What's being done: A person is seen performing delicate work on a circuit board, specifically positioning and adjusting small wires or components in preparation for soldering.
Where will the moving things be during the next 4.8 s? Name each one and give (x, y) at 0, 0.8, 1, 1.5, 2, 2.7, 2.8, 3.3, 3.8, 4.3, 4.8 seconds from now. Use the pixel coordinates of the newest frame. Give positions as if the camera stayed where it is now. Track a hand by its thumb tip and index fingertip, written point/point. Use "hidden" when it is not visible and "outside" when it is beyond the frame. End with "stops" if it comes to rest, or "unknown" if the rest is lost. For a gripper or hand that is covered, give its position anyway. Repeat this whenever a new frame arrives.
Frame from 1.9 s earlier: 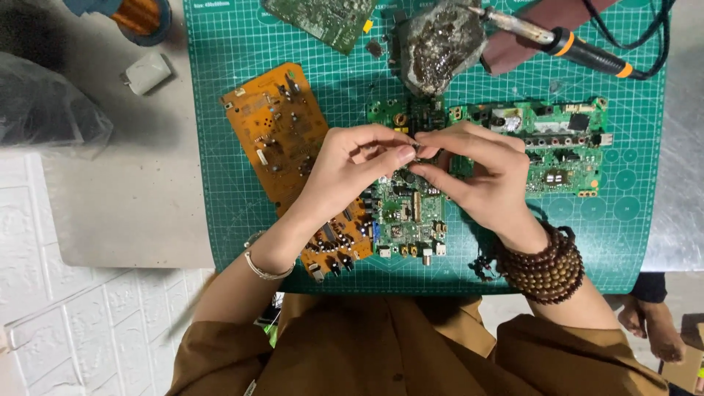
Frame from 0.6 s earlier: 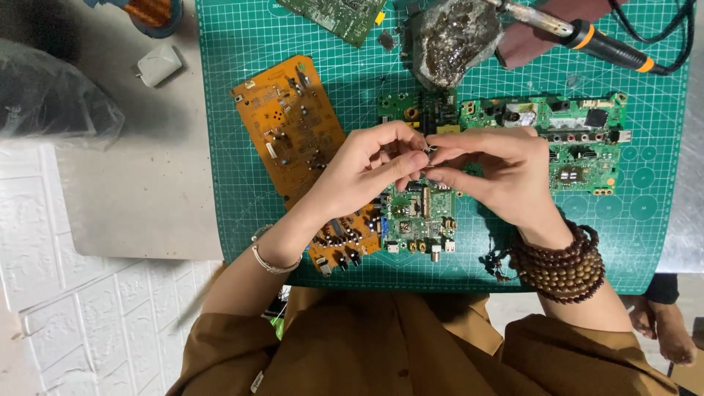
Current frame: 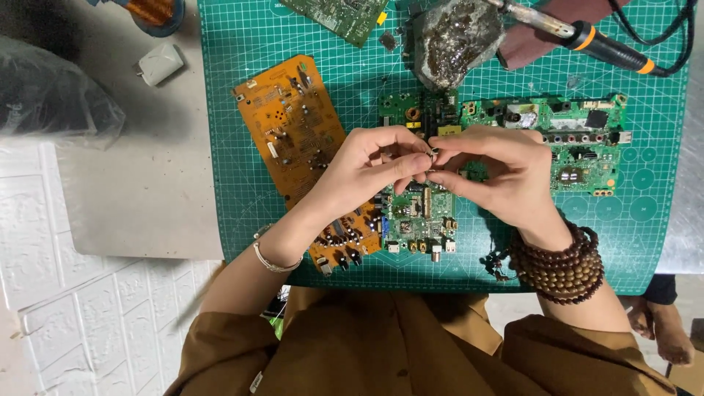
small black component with wire leads: (433, 155) (431, 159) (430, 155) (428, 147) (430, 144) (430, 147) (429, 145) (425, 134) (423, 143) (421, 148) (417, 150)
left hand: (424, 160)/(432, 162) (424, 168)/(424, 168) (421, 161)/(423, 162) (420, 154)/(424, 152) (425, 153)/(429, 146) (416, 155)/(428, 141) (417, 155)/(427, 141) (414, 148)/(423, 136) (415, 151)/(423, 148) (412, 158)/(421, 151) (409, 158)/(420, 154)
right hand: (432, 173)/(432, 143) (434, 172)/(428, 149) (432, 174)/(430, 141) (431, 165)/(429, 159) (426, 152)/(424, 157) (435, 155)/(428, 161) (432, 154)/(425, 156) (416, 144)/(415, 148) (425, 154)/(429, 135) (425, 153)/(423, 141) (422, 155)/(421, 148)

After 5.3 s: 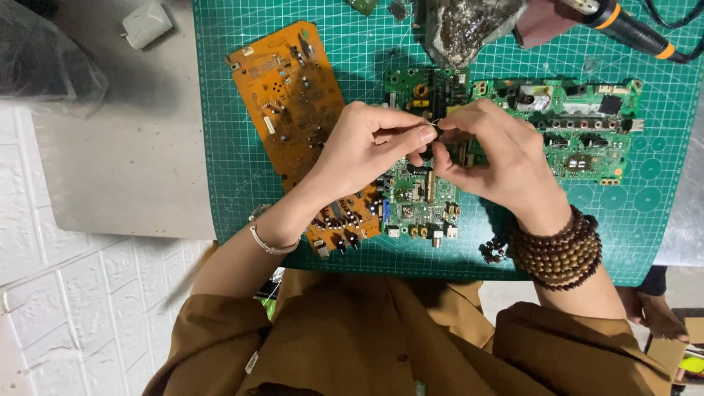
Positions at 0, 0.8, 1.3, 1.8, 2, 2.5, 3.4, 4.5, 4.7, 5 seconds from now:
small black component with wire leads: (437, 130) (439, 128) (439, 128) (439, 128) (439, 128) (432, 120) (438, 103) (449, 113) stops
left hand: (425, 138)/(436, 130) (431, 137)/(440, 128) (431, 138)/(442, 129) (428, 132)/(437, 125) (428, 131)/(438, 124) (424, 122)/(436, 115) (427, 106)/(439, 92) (444, 124)/(450, 113) (438, 125)/(446, 114) (432, 123)/(442, 113)
right hand: (435, 135)/(438, 120) (434, 134)/(441, 121) (431, 133)/(443, 124) (440, 134)/(443, 124) (438, 133)/(444, 124) (431, 125)/(434, 118) (442, 106)/(440, 103) (462, 114)/(455, 100) (469, 106)/(461, 97) (468, 104)/(458, 101)

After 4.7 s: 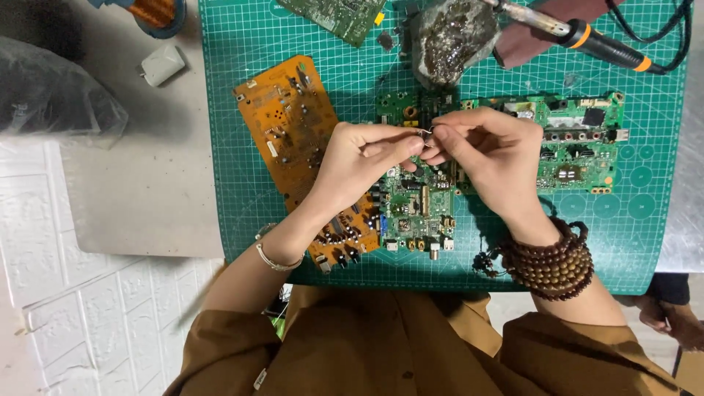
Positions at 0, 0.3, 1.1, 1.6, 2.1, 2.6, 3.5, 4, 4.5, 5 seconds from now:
small black component with wire leads: (426, 136) (424, 140) (420, 140) (422, 140) (425, 152) (425, 154) (432, 145) (408, 125) (423, 134) (427, 131)
left hand: (414, 148)/(422, 137) (409, 146)/(419, 136) (413, 147)/(420, 140) (415, 143)/(420, 133) (412, 154)/(424, 147) (413, 149)/(425, 150) (418, 151)/(430, 142) (400, 125)/(405, 115) (414, 142)/(423, 128) (419, 139)/(421, 127)
right hand: (441, 130)/(433, 122) (440, 128)/(430, 125) (441, 126)/(433, 122) (419, 147)/(422, 136) (427, 149)/(421, 150) (431, 155)/(432, 159) (437, 143)/(431, 151) (457, 138)/(452, 124) (447, 134)/(445, 121) (449, 129)/(455, 111)

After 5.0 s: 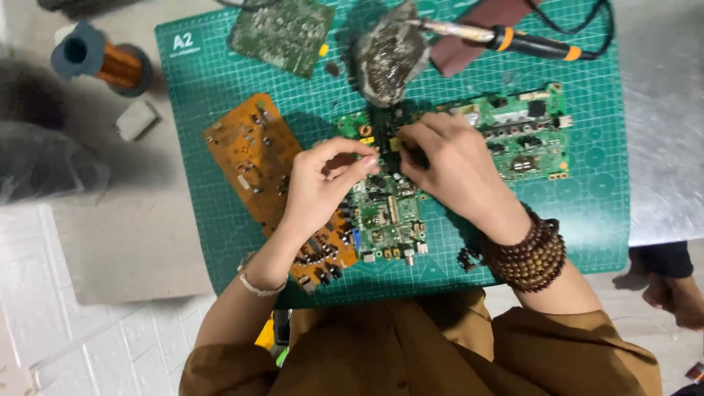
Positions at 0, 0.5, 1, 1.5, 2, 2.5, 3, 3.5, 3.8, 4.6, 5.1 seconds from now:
small black component with wire leads: (378, 157) (370, 157) (372, 159) (361, 154) (374, 165) (380, 167) (378, 169) (374, 166) stops
left hand: (372, 165)/(374, 154) (364, 164)/(367, 154) (365, 164)/(365, 153) (356, 159)/(357, 143) (361, 164)/(367, 160) (358, 161)/(366, 148) (365, 175)/(365, 158) (362, 171)/(361, 158) (366, 177)/(366, 162) (368, 179)/(368, 153) (367, 176)/(364, 153)
right hand: (401, 152)/(402, 136) (401, 146)/(402, 144) (400, 152)/(403, 143) (400, 149)/(399, 145) (392, 155)/(388, 156) (395, 159)/(392, 156) (391, 169)/(389, 163) (383, 169)/(380, 163) (382, 171)/(379, 164) (386, 165)/(380, 159) (386, 165)/(384, 160)

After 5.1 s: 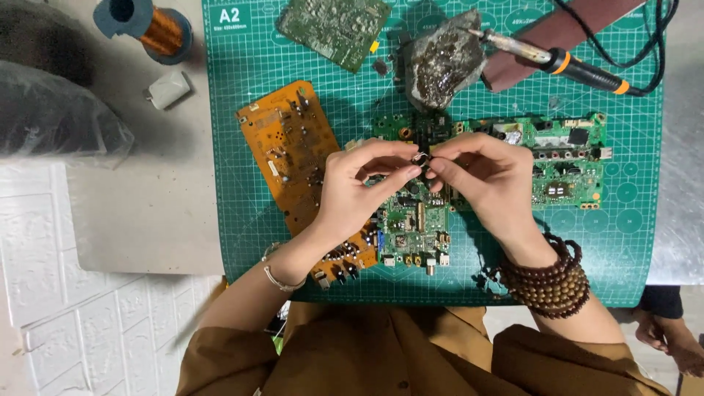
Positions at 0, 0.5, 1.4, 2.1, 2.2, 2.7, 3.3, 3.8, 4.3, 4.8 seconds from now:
small black component with wire leads: (422, 161) (423, 158) (416, 162) (418, 164) (417, 165) (418, 167) (419, 164) (426, 172) (423, 174) (420, 175)
left hand: (414, 172)/(416, 148) (413, 166)/(413, 137) (411, 170)/(415, 148) (409, 172)/(414, 151) (410, 171)/(414, 150) (411, 174)/(418, 155) (409, 170)/(414, 154) (417, 184)/(424, 165) (411, 175)/(417, 165) (410, 170)/(416, 163)
right hand: (434, 163)/(435, 158) (435, 159)/(437, 153) (427, 166)/(423, 159) (427, 169)/(435, 158) (426, 171)/(435, 158) (427, 173)/(431, 157) (426, 170)/(426, 172) (436, 164)/(432, 165) (434, 169)/(430, 171) (430, 174)/(429, 173)

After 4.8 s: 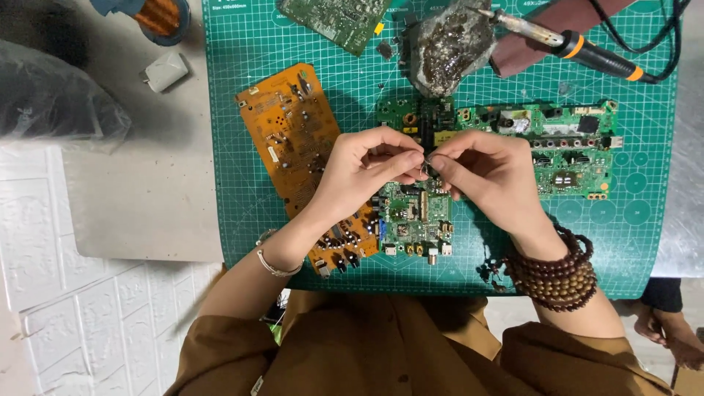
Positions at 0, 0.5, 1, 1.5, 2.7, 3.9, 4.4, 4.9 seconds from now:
right hand: (436, 162)/(435, 161) (436, 158)/(434, 160) (430, 159)/(424, 144) (426, 163)/(422, 144) (423, 169)/(422, 154) (428, 166)/(427, 150) (434, 155)/(424, 144) (440, 152)/(425, 144)

